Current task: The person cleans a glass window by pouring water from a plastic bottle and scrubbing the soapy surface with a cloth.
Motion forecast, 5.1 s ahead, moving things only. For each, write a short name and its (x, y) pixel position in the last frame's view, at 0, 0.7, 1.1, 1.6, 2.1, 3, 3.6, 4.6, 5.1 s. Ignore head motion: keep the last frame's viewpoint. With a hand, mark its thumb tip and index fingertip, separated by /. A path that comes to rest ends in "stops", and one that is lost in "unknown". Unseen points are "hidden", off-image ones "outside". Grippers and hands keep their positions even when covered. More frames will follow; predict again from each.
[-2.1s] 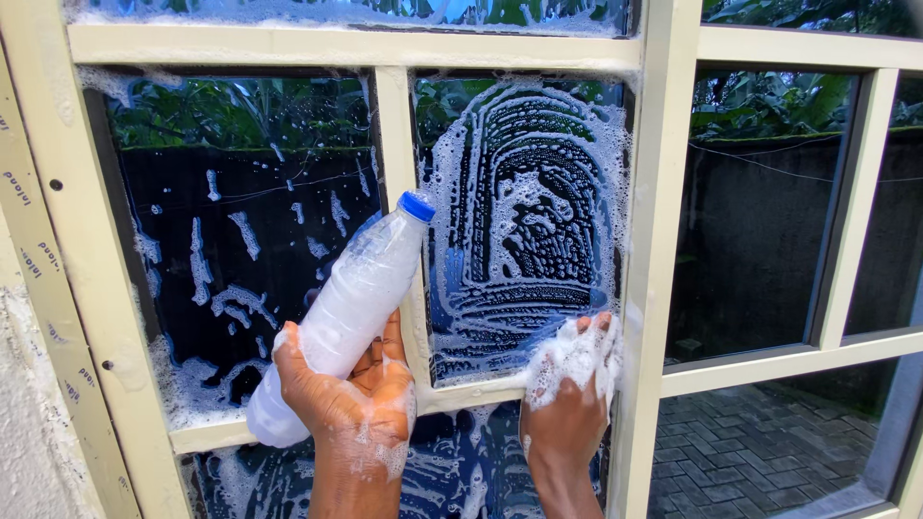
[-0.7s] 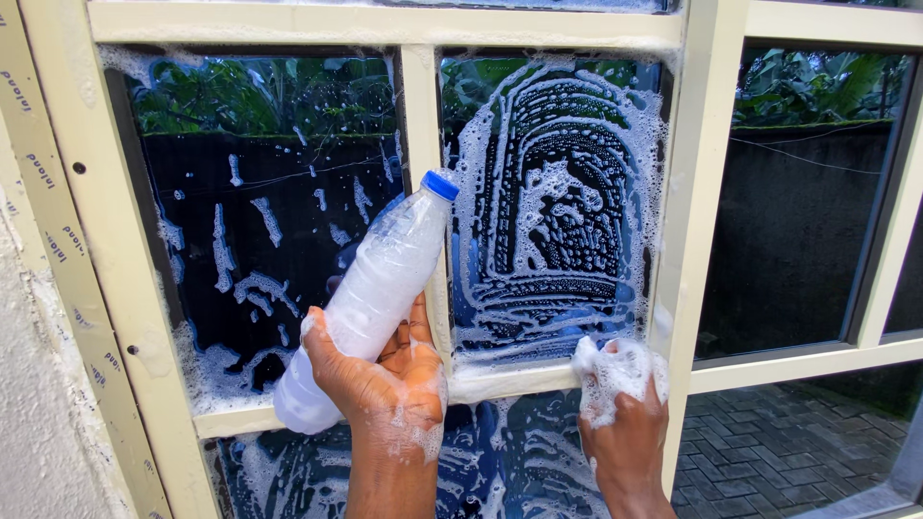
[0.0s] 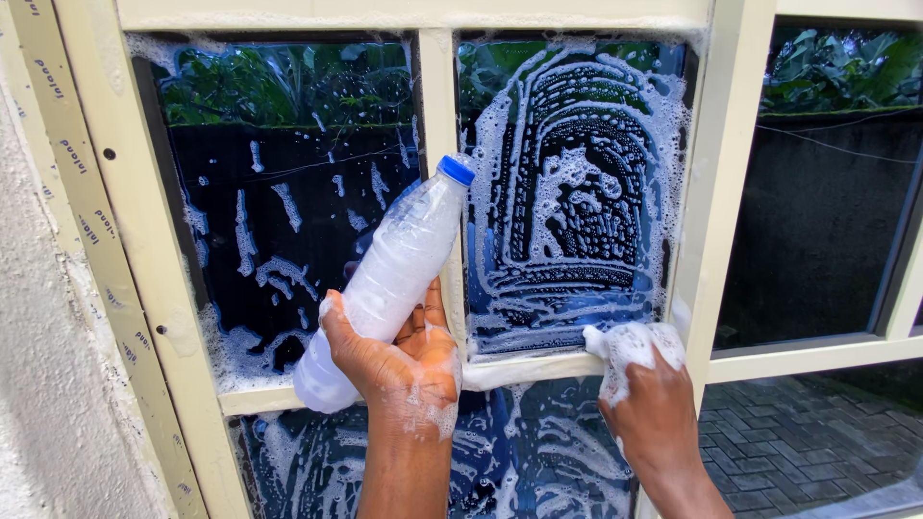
clear plastic bottle with blue cap: (385, 283) (380, 294) (377, 286) (365, 293) (375, 290) (377, 294) stops
soapy white cloth: (630, 352) (503, 300) (494, 77) (504, 361) (510, 370) (498, 35) (494, 49) (690, 14) (681, 152)
left hand: (329, 304)/(365, 290) (319, 309)/(360, 287) (319, 305)/(359, 292) (311, 310)/(358, 292) (313, 312)/(358, 289) (313, 306)/(359, 296) (315, 308)/(359, 299) stops
right hand: (607, 400)/(612, 352) (482, 313)/(471, 285) (472, 122)/(471, 95) (485, 411)/(482, 376) (498, 414)/(481, 373) (471, 70)/(469, 41) (482, 48)/(481, 64) (663, 57)/(685, 62) (663, 190)/(677, 194)

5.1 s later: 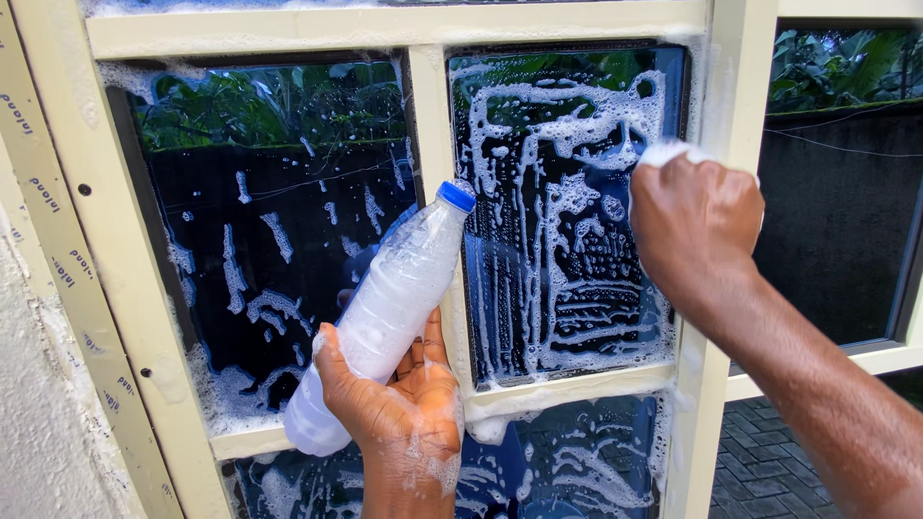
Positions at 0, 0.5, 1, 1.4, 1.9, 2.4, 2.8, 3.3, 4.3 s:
clear plastic bottle with blue cap: (381, 317) (374, 325) (383, 331) (379, 333) (371, 328) (379, 332) (376, 329) (374, 330) (365, 332)
soapy white cloth: (672, 157) (650, 358) (504, 399) (613, 387) (563, 391) (574, 228) (522, 387) (495, 392) (627, 360)
left hand: (322, 332)/(360, 322) (316, 342)/(356, 329) (321, 343)/(366, 320) (315, 344)/(361, 323) (309, 344)/(356, 326) (314, 345)/(354, 332) (309, 345)/(355, 324) (307, 348)/(355, 319) (301, 347)/(342, 333)
right hand: (657, 195)/(671, 199) (638, 385)/(647, 389) (508, 426)/(524, 403) (590, 395)/(608, 386) (541, 415)/(551, 386) (536, 230)/(560, 207) (510, 413)/(514, 379) (484, 429)/(491, 410) (594, 390)/(617, 386)

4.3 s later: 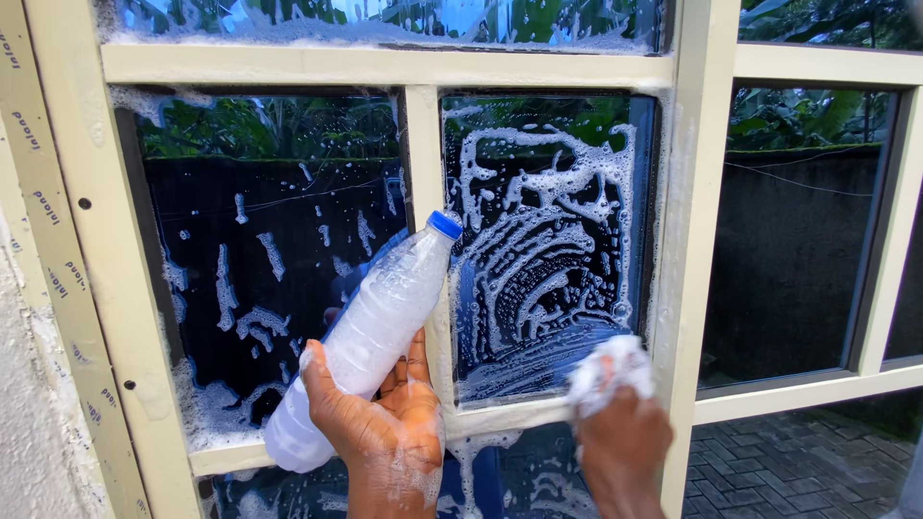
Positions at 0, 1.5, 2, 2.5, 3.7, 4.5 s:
soapy white cloth: (610, 373) (634, 311) (475, 314) (630, 263) (483, 258) (484, 219)
right hand: (580, 403)/(602, 399) (597, 334)/(619, 343) (474, 355)/(485, 367) (608, 290)/(627, 291) (472, 257)/(479, 283) (471, 239)/(477, 248)

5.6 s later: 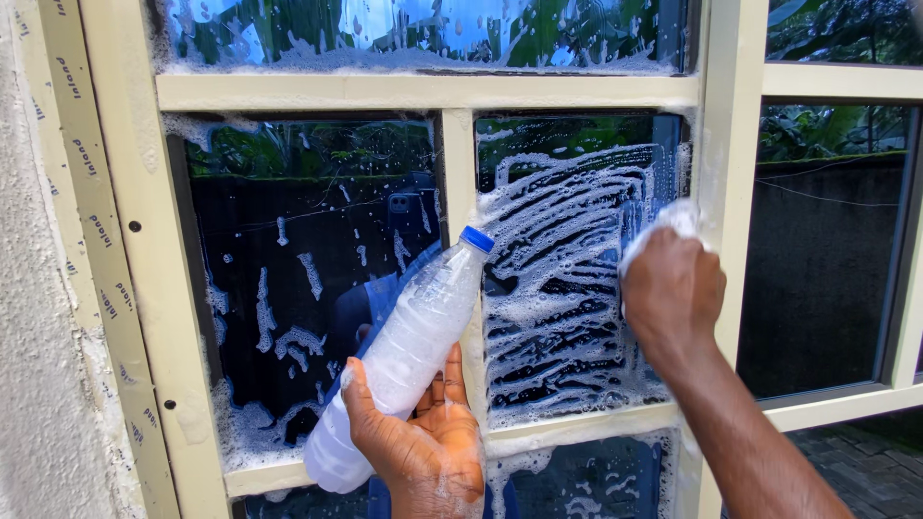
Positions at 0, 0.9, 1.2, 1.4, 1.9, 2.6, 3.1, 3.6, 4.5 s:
soapy white cloth: (666, 231) (499, 133) (526, 126) (529, 121) (539, 256) (504, 275) (528, 382) (519, 159) (540, 179)
left hand: (347, 366)/(384, 363) (333, 372)/(376, 365) (338, 372)/(381, 363) (338, 366)/(382, 360) (342, 377)/(381, 363) (332, 384)/(379, 360) (340, 383)/(382, 352) stops
right hand: (651, 252)/(658, 259) (487, 148)/(507, 151) (503, 113)/(527, 91) (497, 115)/(512, 91) (512, 265)/(508, 254) (473, 289)/(474, 267) (493, 396)/(486, 341) (468, 170)/(504, 108) (513, 175)/(561, 113)

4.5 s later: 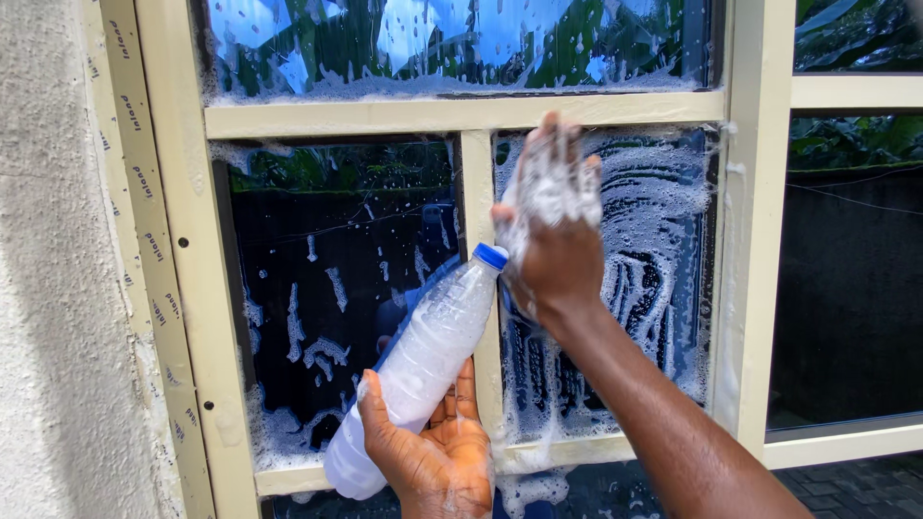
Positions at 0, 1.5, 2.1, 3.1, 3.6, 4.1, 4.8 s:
soapy white cloth: (549, 195) (665, 435) (590, 443) (537, 263) (539, 315) (668, 254) (679, 411)
right hand: (524, 190)/(570, 131) (605, 425)/(689, 382) (644, 429)/(684, 408) (497, 258)/(501, 250) (501, 317)/(498, 309) (642, 264)/(642, 238) (614, 409)/(665, 370)

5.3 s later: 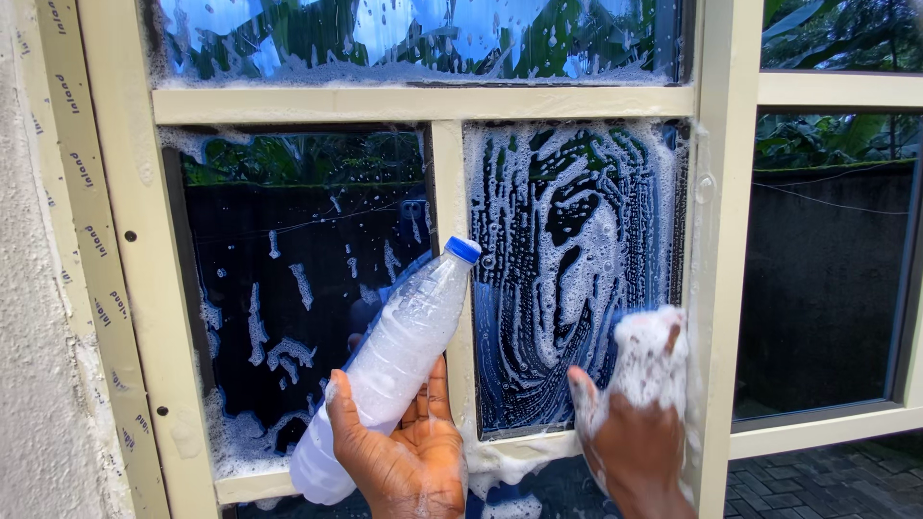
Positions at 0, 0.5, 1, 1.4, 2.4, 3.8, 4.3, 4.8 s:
clear plastic bottle with blue cap: (385, 369) (371, 370) (348, 369) (345, 360) (293, 384) (206, 405) (180, 419) (152, 425)
soapy white cloth: (648, 360) (540, 172) (509, 401) (455, 317) (402, 291) (399, 395) (367, 449) (365, 412)
left hand: (331, 376)/(366, 365) (311, 382)/(355, 364) (278, 398)/(338, 374) (269, 394)/(327, 369) (195, 420)/(261, 391) (66, 429)/(164, 405) (30, 440)/(145, 409) outside/(114, 421)
right hand: (574, 364)/(635, 336) (480, 194)/(514, 195) (478, 409)/(478, 383) (413, 357)/(414, 313) (367, 337)/(366, 318) (370, 401)/(384, 384) (354, 462)/(371, 403) (356, 429)/(348, 428)

